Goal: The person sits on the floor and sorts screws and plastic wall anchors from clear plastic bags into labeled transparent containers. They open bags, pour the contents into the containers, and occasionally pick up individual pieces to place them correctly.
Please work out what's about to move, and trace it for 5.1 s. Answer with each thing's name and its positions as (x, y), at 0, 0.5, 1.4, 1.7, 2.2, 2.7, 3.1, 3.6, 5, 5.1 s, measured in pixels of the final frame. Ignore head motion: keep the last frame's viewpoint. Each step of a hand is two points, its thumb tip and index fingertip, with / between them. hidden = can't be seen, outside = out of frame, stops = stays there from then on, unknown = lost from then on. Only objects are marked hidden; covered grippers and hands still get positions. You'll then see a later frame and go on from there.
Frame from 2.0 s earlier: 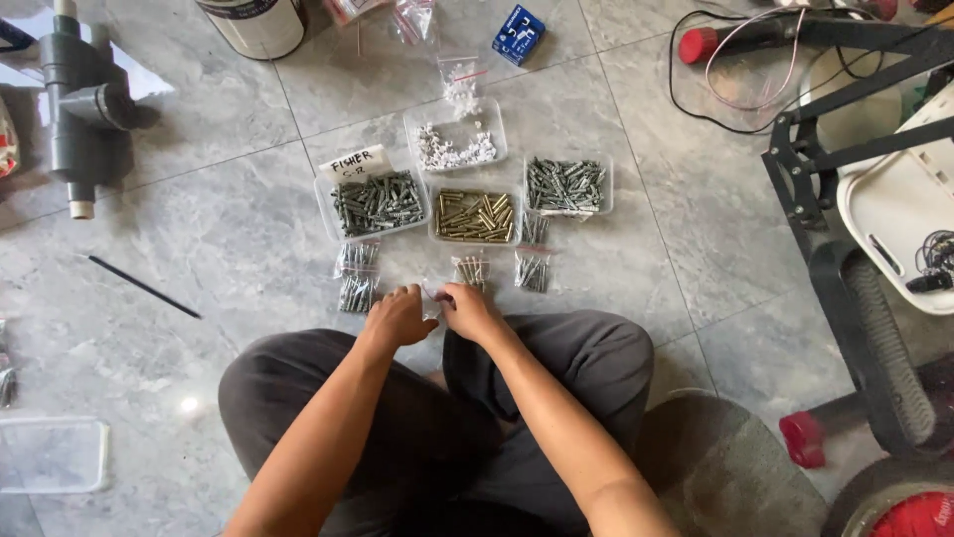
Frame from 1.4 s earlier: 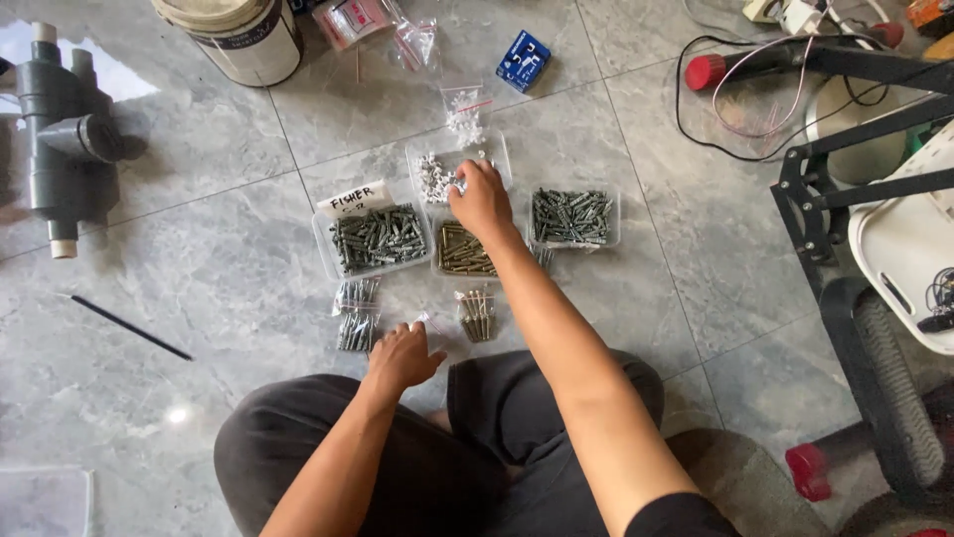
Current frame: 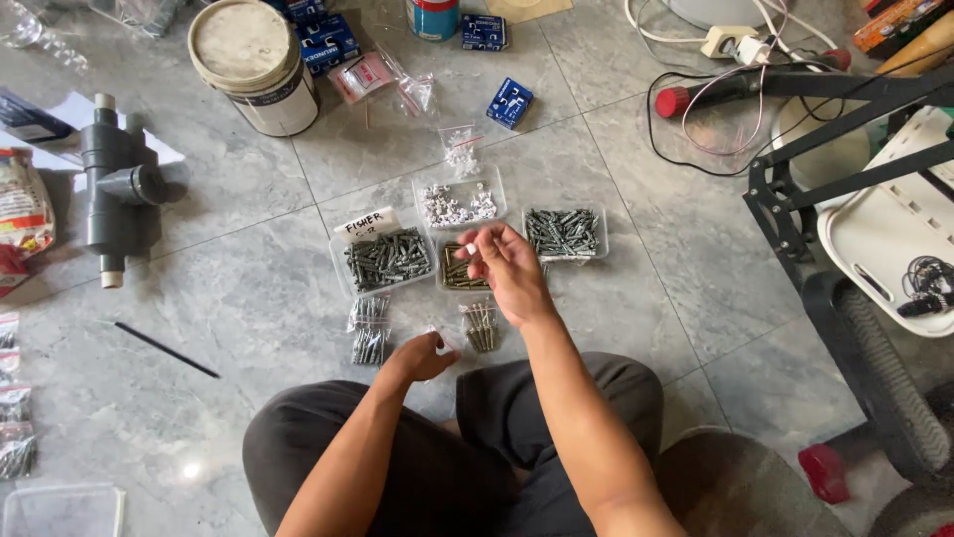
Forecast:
small clear zip bag with red seal: (446, 345) (449, 340) (423, 353) (417, 364) (428, 359) stops
small white plastic clip: (471, 248) (493, 345) (432, 347) hidden hidden hidden hidden hidden hidden hidden
left hand: (458, 353)/(440, 350) (463, 357)/(444, 353) (419, 351)/(404, 350) (413, 342)/(406, 343) (425, 328)/(423, 327) (457, 220)/(456, 216) (462, 212)/(459, 216) (468, 255)/(475, 256) (439, 336)/(431, 328) (444, 312)/(438, 309)
right hand: (481, 227)/(474, 237) (486, 355)/(495, 333) (432, 354)/(433, 346) (419, 365)/(421, 348) (492, 315)/(488, 332) (497, 315)/(500, 336) (496, 314)/(495, 335) (494, 303)/(497, 323) (500, 310)/(504, 328) (498, 310)/(503, 327)

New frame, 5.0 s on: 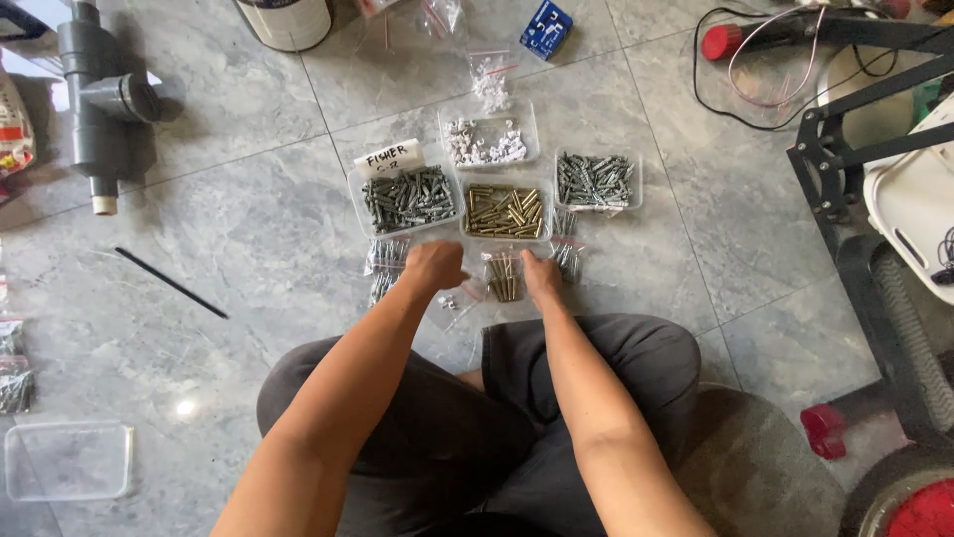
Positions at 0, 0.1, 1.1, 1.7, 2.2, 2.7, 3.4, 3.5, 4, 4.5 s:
small white plastic clip: hidden hidden hidden (512, 178) (486, 352) (435, 280) hidden hidden hidden hidden
left hand: (462, 277)/(452, 268) (470, 253)/(461, 248) (474, 151)/(476, 157) (514, 177)/(515, 168) (481, 362)/(491, 343) (438, 285)/(440, 275) (435, 307)/(427, 300) (432, 305)/(426, 300) (454, 306)/(436, 303) (466, 310)/(448, 310)
right hand: (522, 253)/(522, 271) (520, 253)/(522, 270) (522, 255)/(522, 277) (514, 249)/(519, 268) (513, 253)/(513, 267) (517, 262)/(510, 283) (523, 255)/(517, 274) (525, 235)/(519, 255) (468, 150)/(478, 131) (472, 135)/(476, 121)

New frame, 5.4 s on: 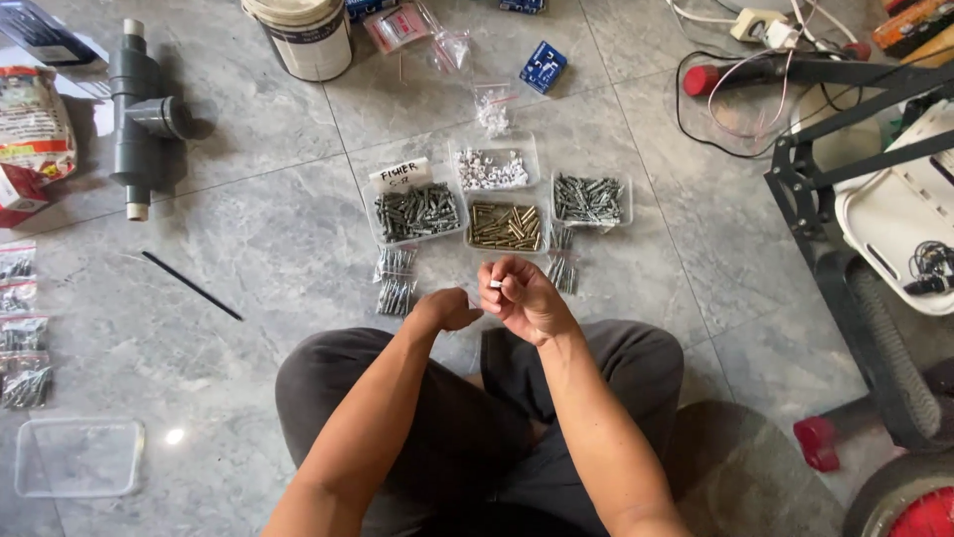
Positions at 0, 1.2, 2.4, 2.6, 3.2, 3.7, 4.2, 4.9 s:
small white plastic clip: hidden hidden hidden hidden (503, 190) (492, 277) (502, 305) hidden
left hand: (479, 309)/(457, 325) (434, 307)/(424, 308) (495, 182)/(491, 175) (495, 181)/(489, 175) (502, 175)/(509, 181) (480, 259)/(496, 267) (496, 285)/(509, 302) (440, 297)/(433, 290)
right hand: (501, 283)/(495, 278) (475, 311)/(477, 307) (503, 300)/(506, 315) (506, 297)/(509, 310) (501, 285)/(505, 298) (504, 293)/(507, 300) (507, 300)/(510, 306) (509, 302)/(514, 312)

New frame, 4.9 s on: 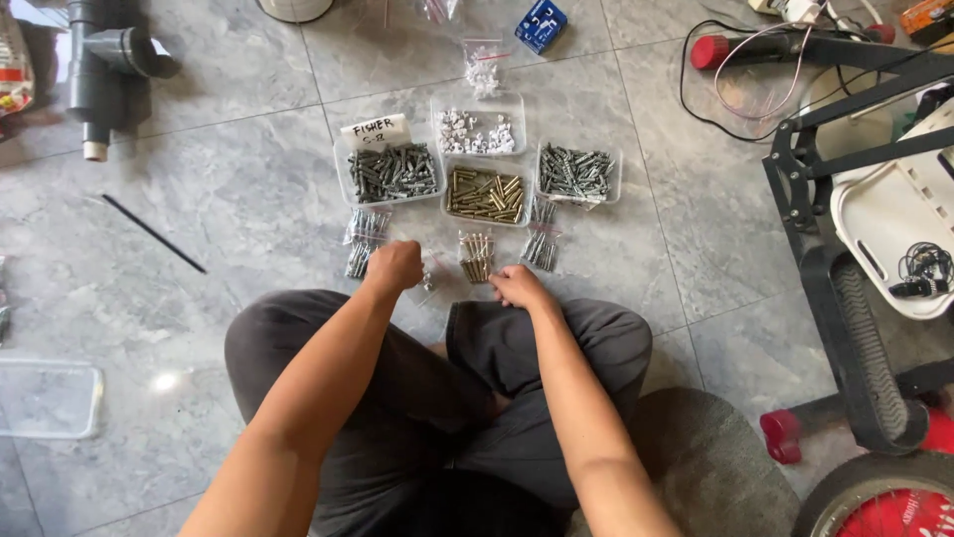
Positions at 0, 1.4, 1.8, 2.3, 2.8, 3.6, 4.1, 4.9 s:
small white plastic clip: hidden (458, 129) (452, 194) (449, 254) hidden hidden hidden hidden
left hand: (417, 269)/(410, 261) (441, 252)/(435, 258) (442, 251)/(435, 255) (433, 247)/(425, 249) (425, 241)/(419, 246) (454, 187)/(448, 194) (494, 157)/(491, 145) (478, 134)/(483, 137)
right hand: (489, 279)/(494, 290) (456, 124)/(453, 128) (460, 184)/(444, 186) (461, 239)/(440, 245) (433, 284)/(435, 281) (499, 266)/(501, 279) (483, 257)/(483, 271) (483, 261)/(481, 277)

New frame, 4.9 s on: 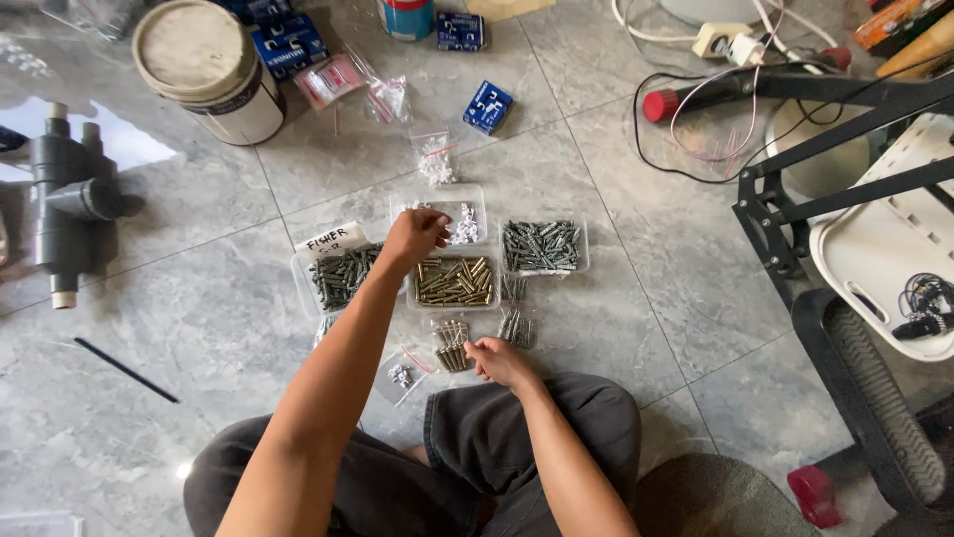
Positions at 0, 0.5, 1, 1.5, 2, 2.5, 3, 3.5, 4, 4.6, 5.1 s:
small clear zip bag with red seal: (402, 373) (402, 373) (402, 373) (415, 375) (420, 362) (412, 353) (421, 359) (425, 369) (411, 376) (406, 387) (402, 393)
small white plastic clip: (447, 228) (417, 326) (410, 409) hidden hidden hidden hidden hidden hidden hidden hidden
small white plastic clip: hidden hidden hidden hidden hidden hidden (427, 219) (413, 244) (413, 368) hidden hidden
left hand: (443, 221)/(449, 222) (409, 323)/(416, 319) (403, 409)/(405, 400) (393, 366)/(392, 365) (402, 360)/(401, 362) (417, 369)/(410, 367) (425, 371)/(414, 369) (429, 367)/(416, 368) (426, 354)/(418, 356) (414, 338)/(411, 340) (407, 349)/(406, 348)
right hand: (467, 345)/(470, 359) (468, 345)/(475, 352) (479, 355)/(487, 359) (480, 362)/(487, 368) (446, 309)/(454, 316) (401, 230)/(414, 207) (424, 230)/(424, 214) (408, 245)/(409, 236) (407, 386)/(411, 360) (421, 393)/(418, 385) (426, 344)/(424, 341)

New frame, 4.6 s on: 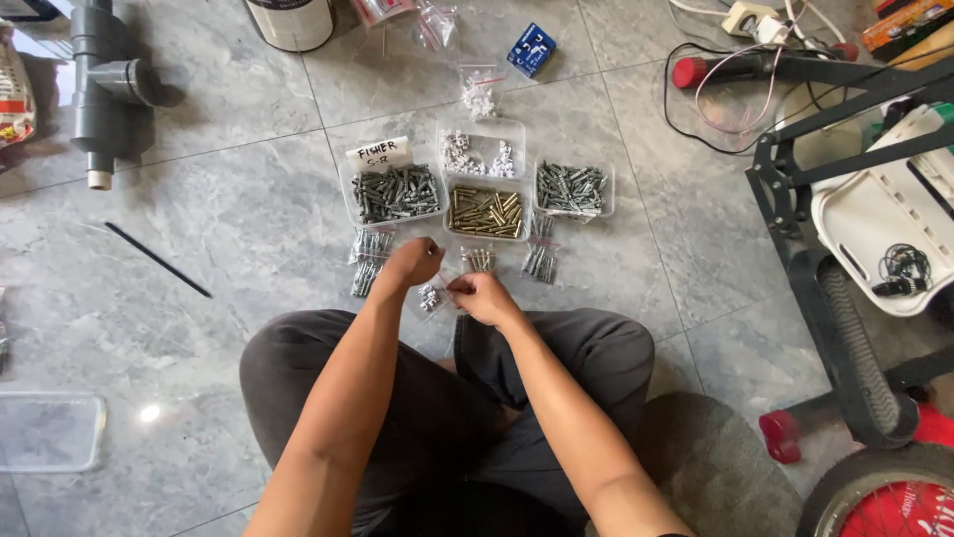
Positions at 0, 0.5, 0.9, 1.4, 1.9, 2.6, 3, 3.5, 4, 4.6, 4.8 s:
small white plastic clip: hidden hidden hidden (469, 152) (458, 206) (442, 294) hidden hidden hidden hidden hidden
left hand: (443, 250)/(436, 256) (442, 252)/(437, 256) (446, 253)/(439, 260) (446, 258)/(440, 264) (447, 259)/(438, 264) (425, 250)/(418, 254) (425, 258)/(421, 261) (457, 199)/(453, 198) (470, 164)/(465, 159) (482, 154)/(477, 134) (482, 173)/(478, 146)
right hand: (451, 295)/(448, 289) (458, 253)/(455, 251) (451, 159)/(469, 145) (460, 151)/(458, 144) (460, 214)/(459, 202) (443, 298)/(447, 288) (433, 298)/(434, 288) (491, 294)/(489, 296) (477, 298)/(477, 304) (473, 294)/(474, 301) (475, 291)/(476, 296)

